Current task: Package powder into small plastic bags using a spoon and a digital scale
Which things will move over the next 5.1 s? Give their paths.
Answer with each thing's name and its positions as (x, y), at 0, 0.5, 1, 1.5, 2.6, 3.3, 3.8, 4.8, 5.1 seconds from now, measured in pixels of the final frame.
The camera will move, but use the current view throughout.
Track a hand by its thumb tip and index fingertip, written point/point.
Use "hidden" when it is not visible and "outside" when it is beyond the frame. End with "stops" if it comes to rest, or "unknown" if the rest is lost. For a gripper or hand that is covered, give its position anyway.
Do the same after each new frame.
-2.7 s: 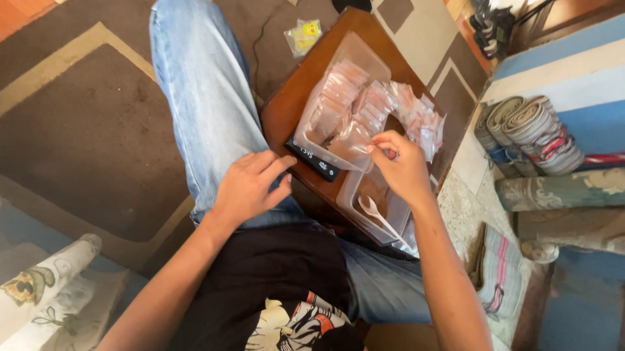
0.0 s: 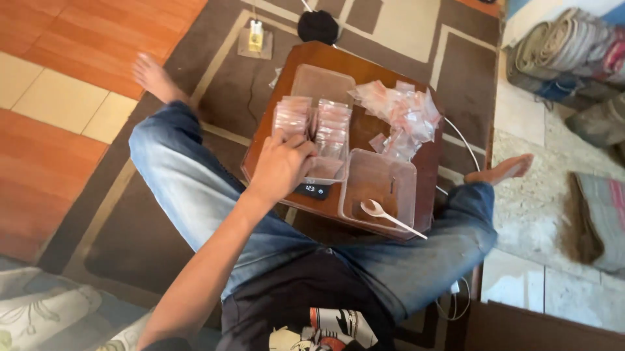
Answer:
small zip bag of brown powder: (324, 164) (371, 175) (408, 198) (412, 197) (404, 200) (403, 196) (398, 194) (402, 197) (401, 200)
left hand: (314, 162)/(314, 157) (367, 187)/(363, 186) (307, 224)/(309, 216) (244, 212)/(240, 201) stops

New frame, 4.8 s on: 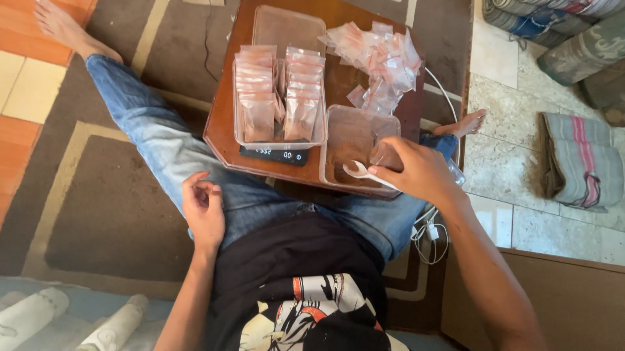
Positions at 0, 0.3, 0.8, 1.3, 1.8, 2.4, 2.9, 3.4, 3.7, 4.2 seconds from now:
small zip bag of brown powder: (384, 155) (383, 157) (383, 160) (380, 161) (412, 159) (321, 122) (301, 124) (297, 127) stops
left hand: (214, 188)/(206, 176) (213, 188)/(205, 176) (213, 188)/(205, 176) (214, 188)/(206, 177) (214, 186)/(205, 174) (214, 189)/(207, 177) (211, 193)/(209, 182) (207, 186)/(205, 179) (208, 185)/(206, 178) (242, 163)/(241, 149)
right hand: (374, 174)/(383, 148) (374, 173)/(381, 149) (371, 171)/(382, 154) (368, 175)/(377, 153) (411, 155)/(409, 138) (323, 118)/(342, 104) (297, 136)/(318, 119) (487, 184)/(474, 172) (458, 220)/(444, 202) (457, 217)/(443, 200)

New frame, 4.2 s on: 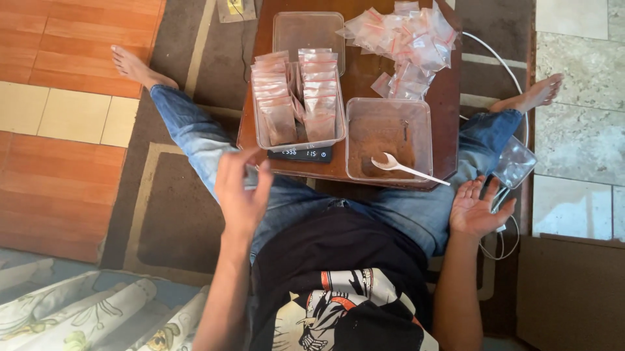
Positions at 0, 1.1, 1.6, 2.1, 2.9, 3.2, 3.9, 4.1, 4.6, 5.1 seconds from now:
small zip bag of brown powder: (320, 123) (363, 145) (374, 167) (408, 144) (407, 152) (407, 130) (321, 120) stops
left hand: (264, 161)/(261, 149) (348, 154)/(344, 155) (358, 168)/(348, 173) (281, 193)/(276, 183) (262, 190)/(254, 181) (261, 191)/(254, 180) (260, 192)/(253, 182) (260, 193)/(254, 183) (258, 189)/(256, 183) (264, 189)/(262, 180)
right hand: (514, 200)/(497, 182) (371, 169)/(414, 131) (359, 163)/(384, 142) (389, 155)/(400, 142) (391, 163)/(397, 146) (393, 130)/(397, 123) (318, 126)/(313, 117) (314, 128)/(309, 119) (470, 76)/(471, 67) (517, 211)/(503, 189)

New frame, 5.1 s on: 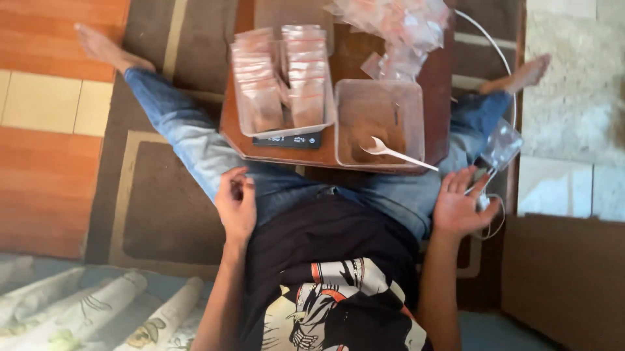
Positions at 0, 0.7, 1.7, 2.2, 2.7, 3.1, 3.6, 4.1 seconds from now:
small zip bag of brown powder: (308, 107) (280, 106) (254, 115) stops
left hand: (248, 180)/(246, 172) (274, 115)/(269, 100) (232, 114)/(228, 110) (236, 115)/(232, 100) (298, 178)/(303, 151) (300, 176)/(302, 145) (296, 191)/(302, 161) (267, 191)/(267, 173)
right hand: (501, 204)/(488, 182) (485, 202)/(473, 183) (482, 200)/(469, 183) (478, 197)/(466, 182) (477, 196)/(467, 181) (476, 195)/(466, 180) (484, 192)/(473, 179) (436, 67)/(441, 63)

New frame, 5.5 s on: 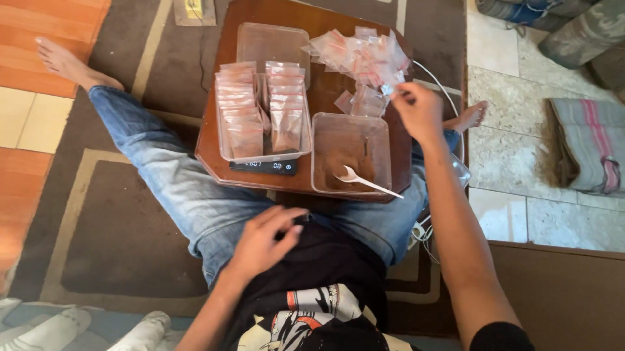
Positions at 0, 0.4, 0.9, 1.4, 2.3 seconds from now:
small empty clear zip bag: (369, 101) (365, 102) (373, 101) (316, 208) (307, 221)
left hand: (298, 225)/(306, 210) (238, 214)/(240, 199) (250, 215)/(252, 202) (313, 199)/(318, 193) (315, 217)/(303, 224)
right hand: (394, 96)/(398, 88) (367, 112)/(367, 101) (380, 98)/(383, 92) (326, 206)/(327, 196) (337, 214)/(333, 210)

